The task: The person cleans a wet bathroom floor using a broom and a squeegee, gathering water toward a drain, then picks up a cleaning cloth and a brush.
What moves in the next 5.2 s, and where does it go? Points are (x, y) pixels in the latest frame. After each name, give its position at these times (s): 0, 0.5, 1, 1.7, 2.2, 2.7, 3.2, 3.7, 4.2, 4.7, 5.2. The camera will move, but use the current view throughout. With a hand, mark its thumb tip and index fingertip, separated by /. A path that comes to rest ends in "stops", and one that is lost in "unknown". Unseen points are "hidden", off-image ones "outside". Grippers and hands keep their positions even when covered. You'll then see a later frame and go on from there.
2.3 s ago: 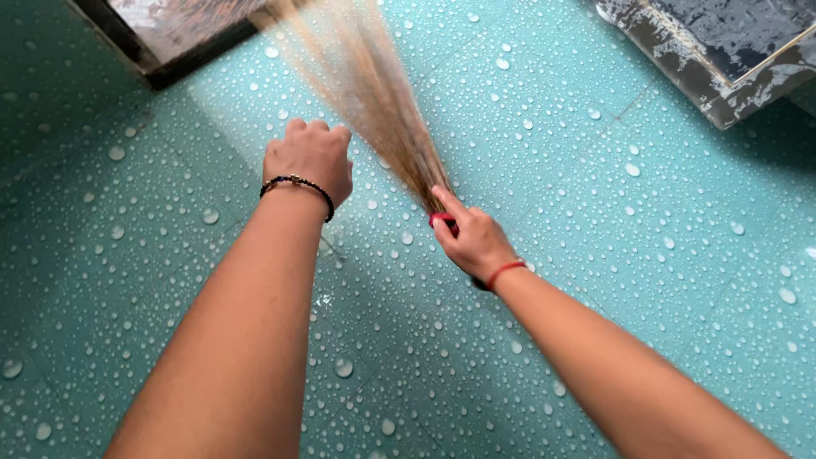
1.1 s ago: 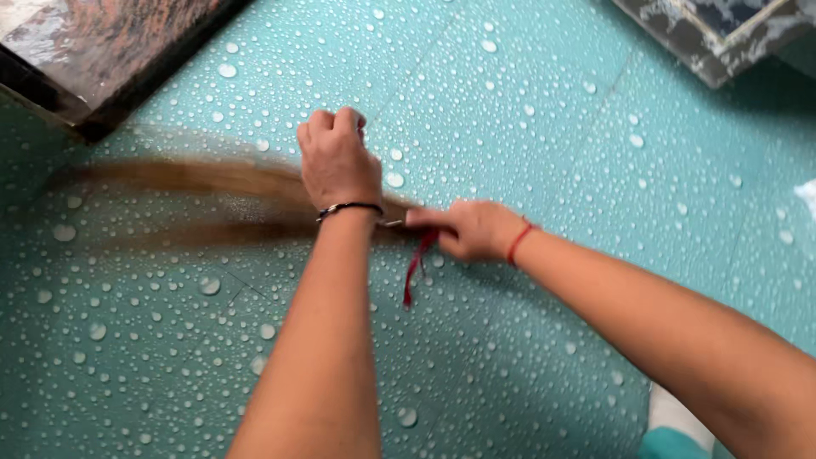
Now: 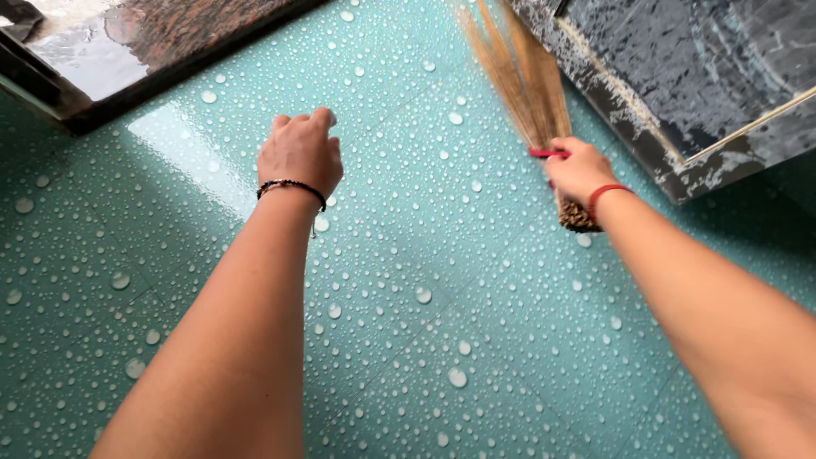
straw broom with red tie: (535, 108) (435, 152) (364, 197) hidden hidden hidden hidden hidden hidden hidden hidden
cream plastic mug with floral print: hidden hidden hidden outside outside outside outside outside outside (510, 310) outside
left hand: (334, 146)/(329, 129) (366, 114)/(356, 119) (311, 211)/(295, 202) outside outside outside outside outside unknown
right hand: (550, 162)/(553, 147) (512, 225)/(500, 198) (437, 274)/(435, 235) outside outside outside outside unknown

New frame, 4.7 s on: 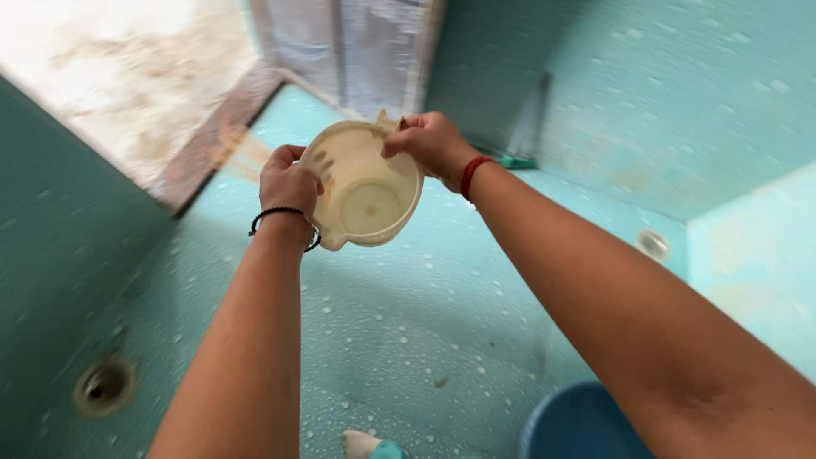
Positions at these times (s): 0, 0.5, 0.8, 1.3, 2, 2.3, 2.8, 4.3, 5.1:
cream plastic mug with floral print: (361, 184) (585, 284) (648, 351) (654, 424) (655, 457) (620, 430) (619, 418) (324, 119) (182, 70)
left hand: (313, 184)/(316, 159) (561, 247)/(579, 239) (641, 308)/(653, 302) (654, 371)/(664, 367) (616, 391)/(615, 384) (612, 385)/(602, 378) (615, 382)/(624, 373) (285, 113)/(282, 87) (140, 72)/(129, 46)
right hand: (384, 148)/(385, 144) (631, 281)/(619, 282) (698, 347)/(691, 330) (697, 422)/(692, 413) (695, 440)/(693, 441) (659, 428)/(661, 417) (655, 413)/(653, 400) (346, 94)/(341, 87) (207, 49)/(189, 33)

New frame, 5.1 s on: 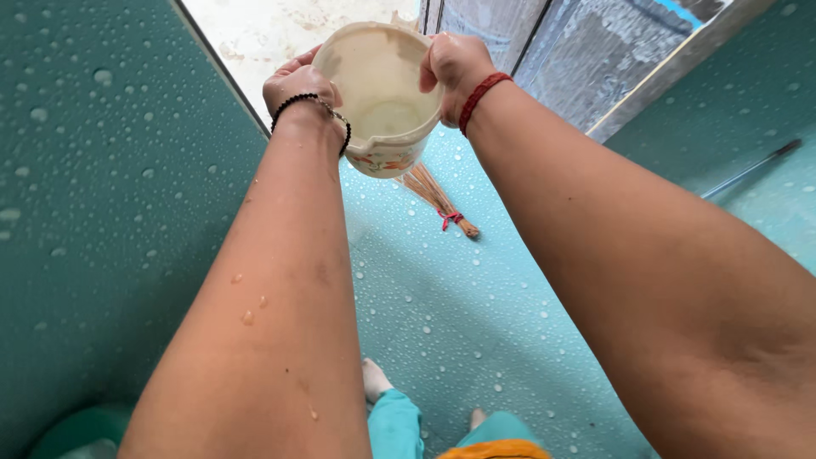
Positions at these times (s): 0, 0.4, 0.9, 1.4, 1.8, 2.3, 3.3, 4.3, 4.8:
cream plastic mug with floral print: (379, 98) (371, 80) (345, 134) (349, 169) (313, 129) stops
white scrub brush: hidden hidden (608, 199) (608, 199) (608, 199) (608, 199) (570, 204) (134, 52) outside
left hand: (324, 84)/(327, 44) (321, 60)/(325, 28) (314, 106)/(315, 91) (329, 145)/(330, 132) (393, 128)/(392, 114) (508, 164)/(501, 166) (510, 164)/(505, 164) (85, 52)/(97, 88) outside
right hand: (425, 79)/(410, 48) (404, 61)/(391, 34) (371, 110)/(361, 95) (377, 150)/(372, 137) (418, 128)/(421, 140) (559, 144)/(551, 159) (561, 204)/(576, 197) (142, 45)/(144, 52) outside

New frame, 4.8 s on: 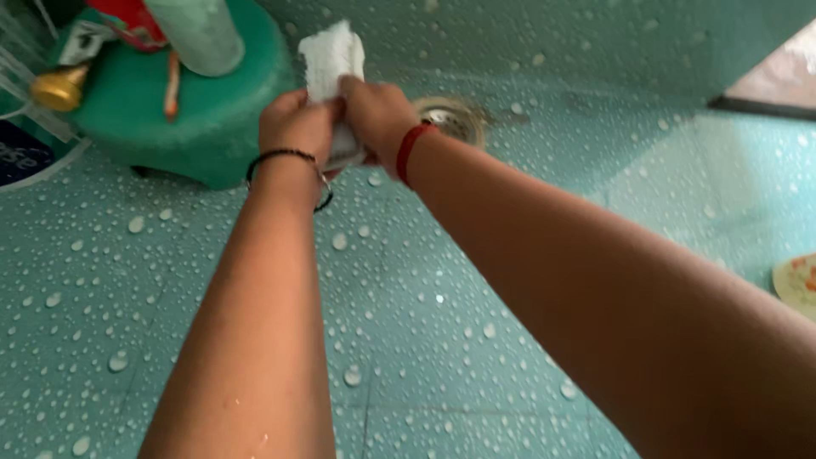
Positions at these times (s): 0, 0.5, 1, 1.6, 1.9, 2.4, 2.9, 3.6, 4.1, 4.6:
white scrub brush: (333, 79) (322, 94) (298, 95) (291, 68) stops
left hand: (341, 85)/(330, 89) (303, 149)/(274, 106) (279, 149)/(260, 108) (326, 164)/(293, 97) (427, 115)/(423, 93) (807, 151)/(810, 134) outside outside outside outside
right hand: (342, 73)/(335, 100) (280, 113)/(320, 106) (281, 114)/(311, 104) (310, 121)/(334, 104) (428, 90)/(432, 115) outside outside unknown

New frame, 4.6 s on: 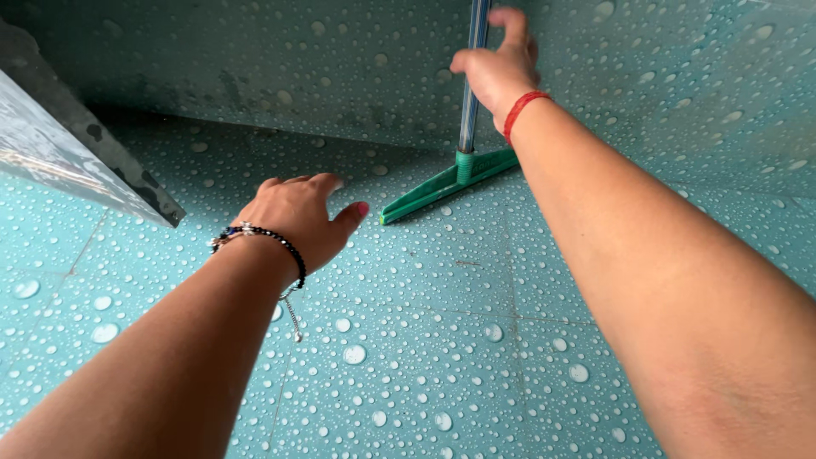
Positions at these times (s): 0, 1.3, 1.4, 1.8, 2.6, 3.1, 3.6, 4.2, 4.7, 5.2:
green floor squeegee with long handle: (462, 176) (199, 293) (60, 354) outside hidden hidden hidden hidden hidden hidden
left hand: (368, 210)/(337, 184) outside outside unknown
right hand: (460, 69)/(495, 18) outside outside unknown

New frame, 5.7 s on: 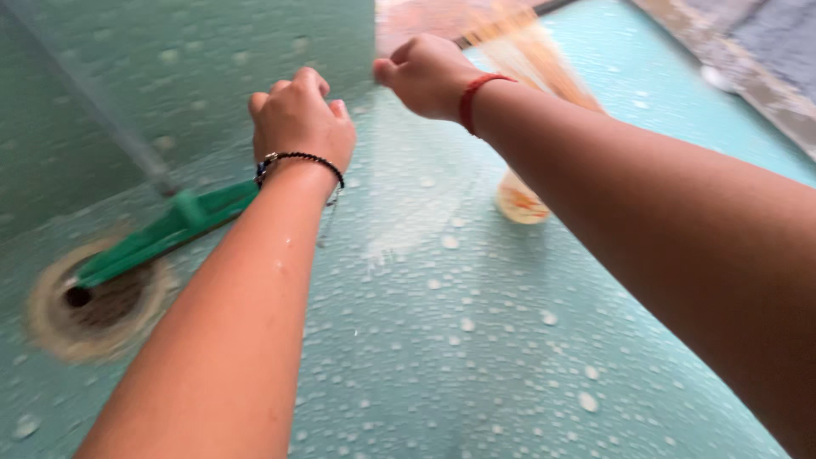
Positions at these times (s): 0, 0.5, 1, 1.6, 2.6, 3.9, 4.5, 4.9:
straw broom with red tie: (542, 66) (542, 66) (542, 66) (542, 66) (542, 66) (542, 66) (542, 66) (647, 98)
grey marbled door: (746, 57) (746, 57) (746, 57) (746, 57) outside outside stops
left hand: (336, 106)/(321, 92) (617, 69)/(603, 66) (688, 51)/(676, 55) (745, 34)/(735, 38) outside (802, 148)/(785, 114) outside outside
right hand: (375, 63)/(392, 80) (741, 12)/(750, 50) (804, 51)/(804, 71) outside outside outside outside outside

